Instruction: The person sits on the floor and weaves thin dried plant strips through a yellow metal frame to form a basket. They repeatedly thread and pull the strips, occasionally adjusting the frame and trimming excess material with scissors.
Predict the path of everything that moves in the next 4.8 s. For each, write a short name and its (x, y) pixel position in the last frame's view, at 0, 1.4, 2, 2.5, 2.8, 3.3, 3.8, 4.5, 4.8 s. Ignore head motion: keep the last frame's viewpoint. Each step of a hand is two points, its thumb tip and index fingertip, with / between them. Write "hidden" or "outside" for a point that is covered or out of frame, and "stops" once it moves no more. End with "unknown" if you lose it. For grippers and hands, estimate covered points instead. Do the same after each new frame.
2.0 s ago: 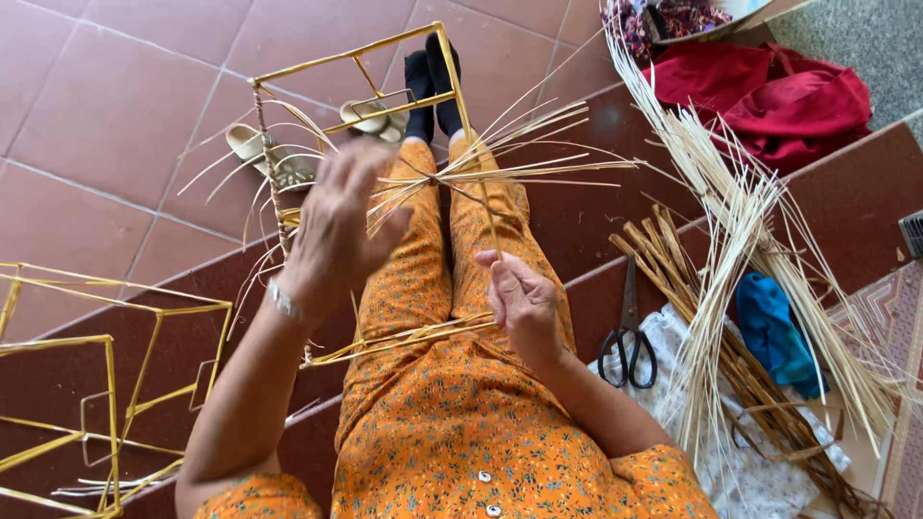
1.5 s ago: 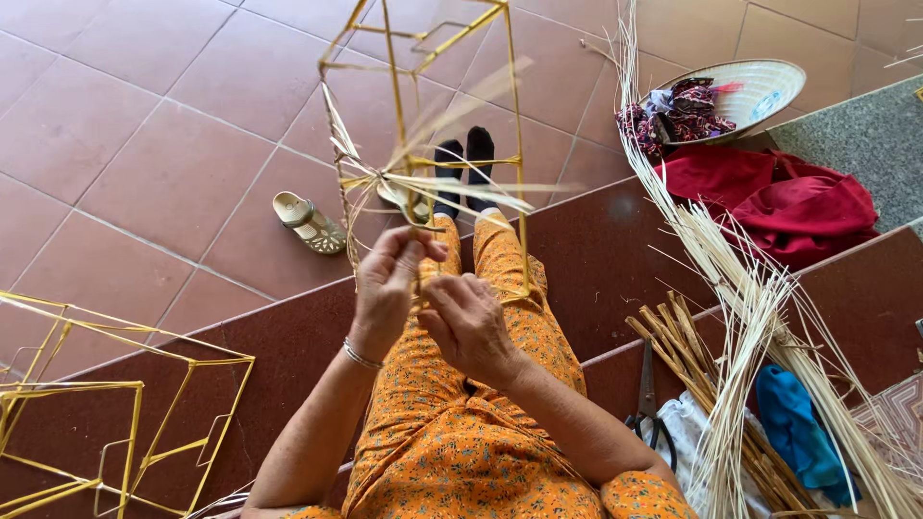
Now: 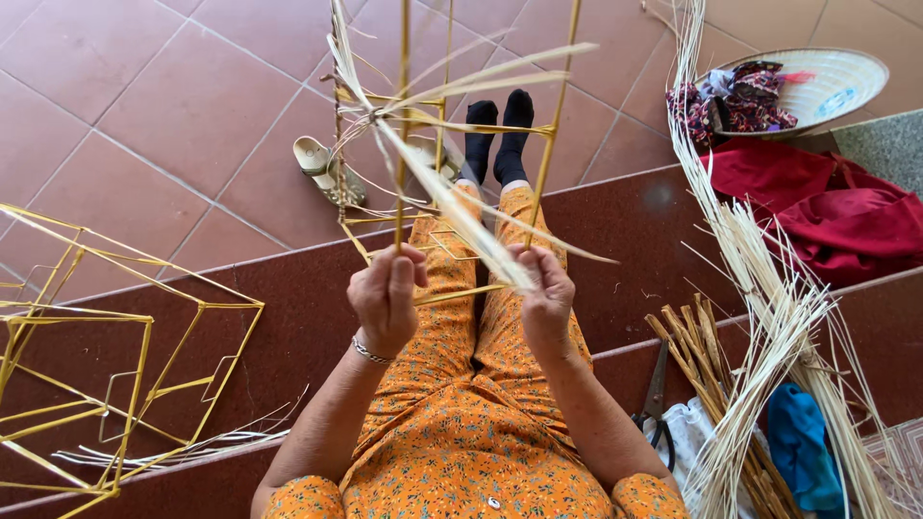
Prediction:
yellow wire frame with dried strips attached: (447, 123) (524, 88) (494, 130) (544, 96) (524, 92) (506, 99) (454, 130) (429, 198) (428, 205)
left hand: (401, 256)/(423, 258) (396, 183)/(394, 168) (379, 168)/(387, 167) (380, 220)/(405, 223) (394, 227)/(404, 225) (401, 223)/(396, 219) (357, 226)/(369, 227) (358, 257)/(373, 257) (409, 274)/(405, 268)
right hand: (523, 256)/(514, 248) (576, 220)/(561, 232) (564, 233)/(547, 246) (601, 203)/(584, 219) (600, 196)/(583, 208) (576, 202)/(567, 205) (546, 196)/(516, 209) (507, 211)/(495, 207) (501, 209)/(491, 206)

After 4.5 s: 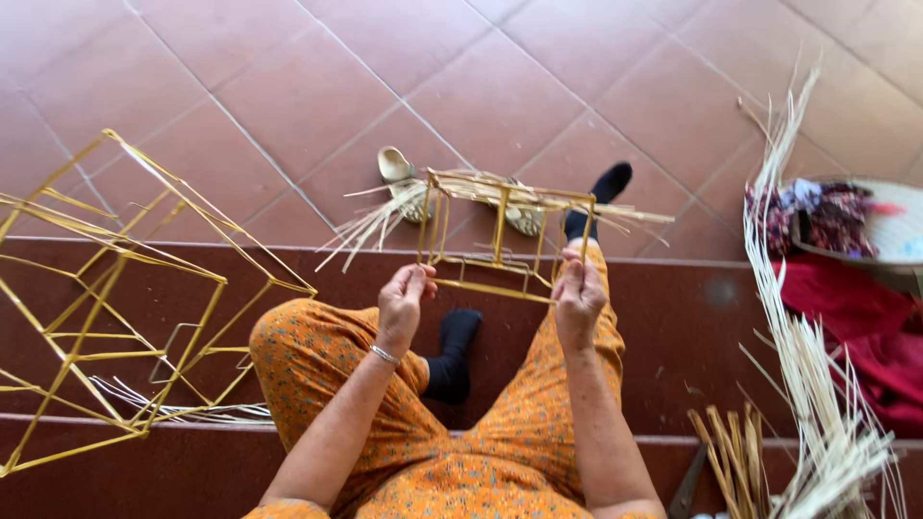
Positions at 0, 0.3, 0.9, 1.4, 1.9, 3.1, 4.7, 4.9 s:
yellow wire frame with dried strips attached: (502, 231) (498, 237) (485, 248) (484, 240) (479, 241) (511, 145) (621, 108) (618, 117)
left hand: (420, 268)/(433, 271) (469, 296)/(467, 290) (509, 312)/(513, 315) (500, 310)/(491, 306) (489, 224)/(479, 208) (484, 236)/(482, 254) (485, 313)/(491, 298) (488, 306)/(496, 288)
right hand: (573, 263)/(561, 256) (568, 259)/(557, 253) (557, 265)/(548, 262) (557, 262)/(548, 257) (548, 270)/(540, 262) (570, 246)/(571, 226) (597, 154)/(623, 144) (589, 160)/(595, 157)

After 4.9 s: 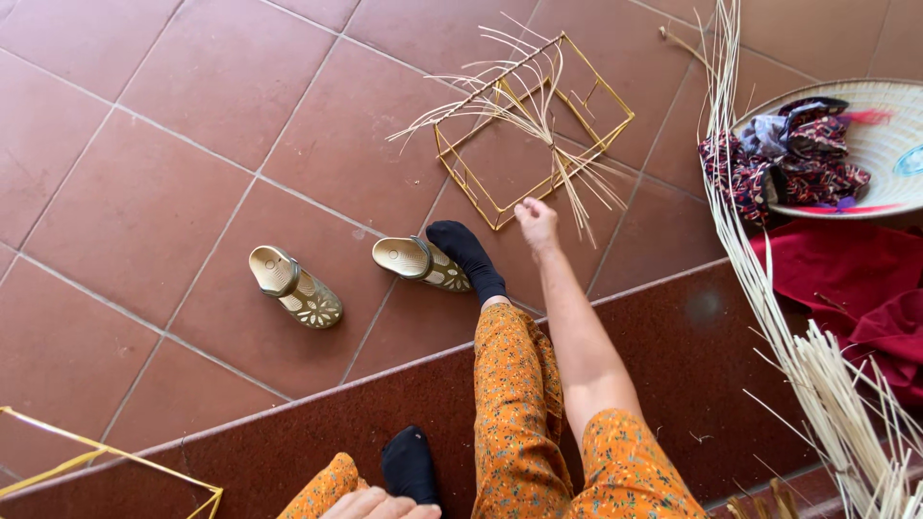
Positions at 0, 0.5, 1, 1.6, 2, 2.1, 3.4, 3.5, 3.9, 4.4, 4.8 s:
bare yellow wire frame: outside outside outside outside (12, 376) (79, 366) (289, 450) (282, 461) (280, 482) (283, 483) (279, 464)
left hand: (424, 517)/(427, 489) (313, 412)/(303, 397) outside outside outside outside (226, 430)/(232, 402) (197, 406)/(235, 372) (158, 414)/(210, 425) (152, 408)/(184, 415) (163, 411)/(229, 392)
right hand: (515, 205)/(522, 196) (459, 278)/(454, 277) (424, 305)/(420, 307) (457, 341)/(451, 340) (392, 332)/(397, 262) (424, 304)/(456, 209) (537, 453)/(508, 438) (536, 464)/(508, 448) (534, 482)/(506, 466) (536, 478)/(508, 461) (534, 475)/(507, 456)

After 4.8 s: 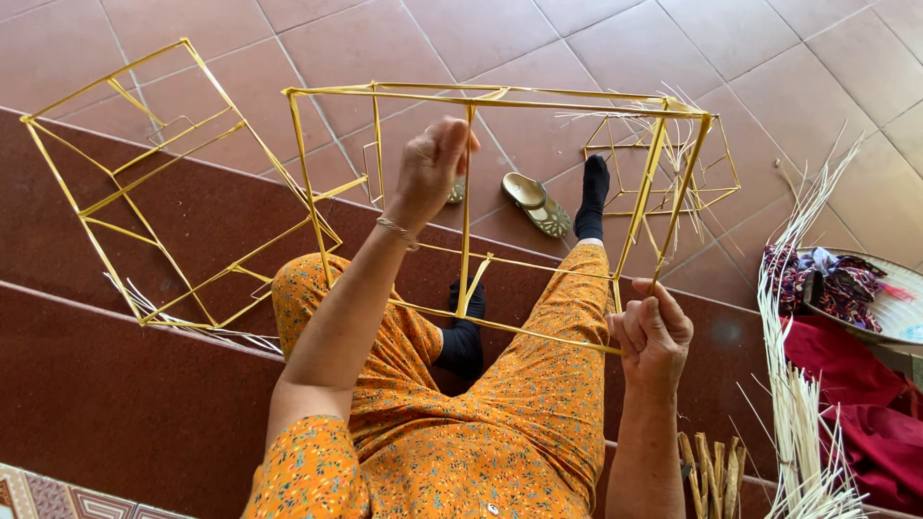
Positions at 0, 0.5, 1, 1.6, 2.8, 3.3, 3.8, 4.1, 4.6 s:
bare yellow wire frame: (487, 209) (488, 208) (491, 203) (499, 190) (526, 219) (531, 248) stops
left hand: (457, 127)/(477, 152) (465, 210)/(477, 215) (457, 246)/(481, 254) (474, 283)/(469, 277) (528, 202)/(531, 199) (544, 202)/(540, 189) (517, 228)/(518, 220) (526, 204)/(519, 212) (518, 233)/(525, 232)
right hand: (653, 302)/(638, 284) (654, 294)/(638, 277) (661, 283)/(643, 267) (666, 274)/(648, 256) (723, 225)/(734, 209) (523, 301)/(522, 305) (512, 299)/(519, 307) (511, 298)/(517, 306) (511, 300)/(528, 268)

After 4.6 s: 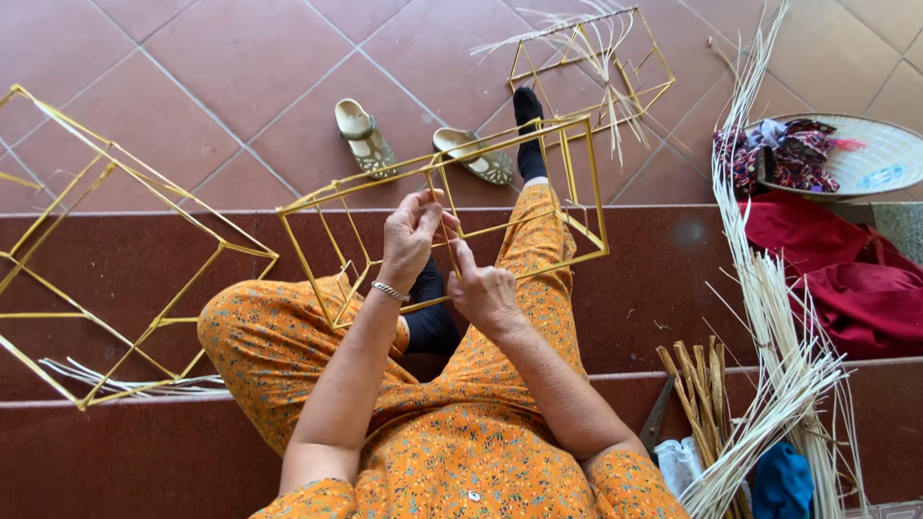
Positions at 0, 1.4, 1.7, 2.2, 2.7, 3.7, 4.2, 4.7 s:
bare yellow wire frame: (447, 219) (442, 82) (433, 84) (475, 49) (441, 60) (458, 118) (440, 159) (446, 177)
left hand: (436, 205)/(444, 202) (410, 151)/(383, 119) (401, 154)/(393, 154) (370, 114)/(382, 121) (336, 128)/(347, 135) (330, 128)/(329, 121) (395, 108)/(403, 110) (390, 127)/(387, 147)
right hand: (451, 274)/(460, 237) (600, 181)/(570, 194) (583, 164)/(566, 172) (417, 259)/(453, 190) (580, 166)/(584, 136) (553, 174)/(539, 188) (509, 206)/(506, 217) (485, 228)/(486, 232)

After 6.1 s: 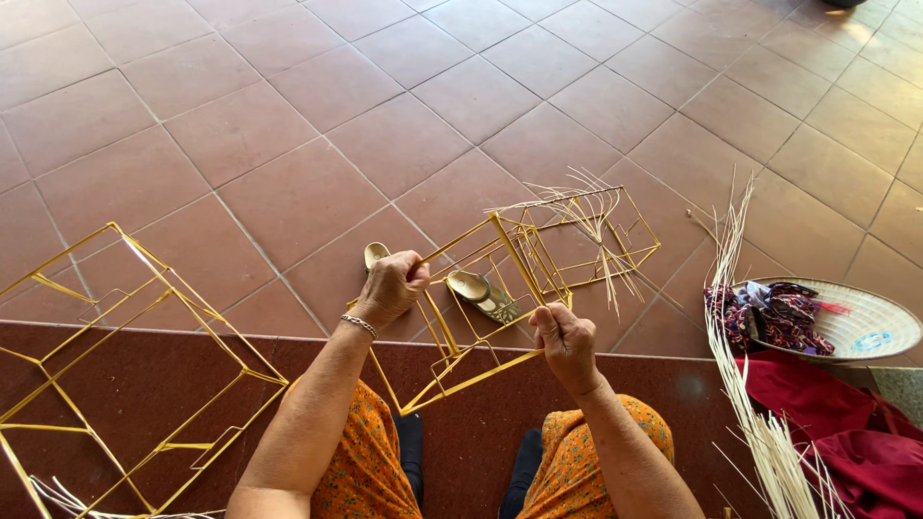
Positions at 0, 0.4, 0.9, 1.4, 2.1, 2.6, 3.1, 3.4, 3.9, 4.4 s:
bare yellow wire frame: (464, 310) (459, 309) (469, 254) (457, 253) (461, 248) (468, 231) (461, 232) (481, 218) (476, 226) (459, 238)
left hand: (423, 265)/(422, 265) (413, 266)/(421, 236) (431, 245)/(426, 236) (432, 231)/(445, 232) (444, 256)/(448, 257) (450, 257)/(436, 272) (453, 256)/(441, 228) (488, 298)/(488, 274) (495, 298)/(497, 292) (488, 314)/(491, 312)
right hand: (538, 311)/(532, 321) (516, 326)/(510, 311) (551, 281)/(538, 291) (523, 287)/(515, 295) (534, 277)/(521, 284) (535, 275)/(526, 283) (556, 270)/(533, 282) (579, 262)/(549, 271) (554, 266)/(542, 278) (544, 271)/(532, 280)

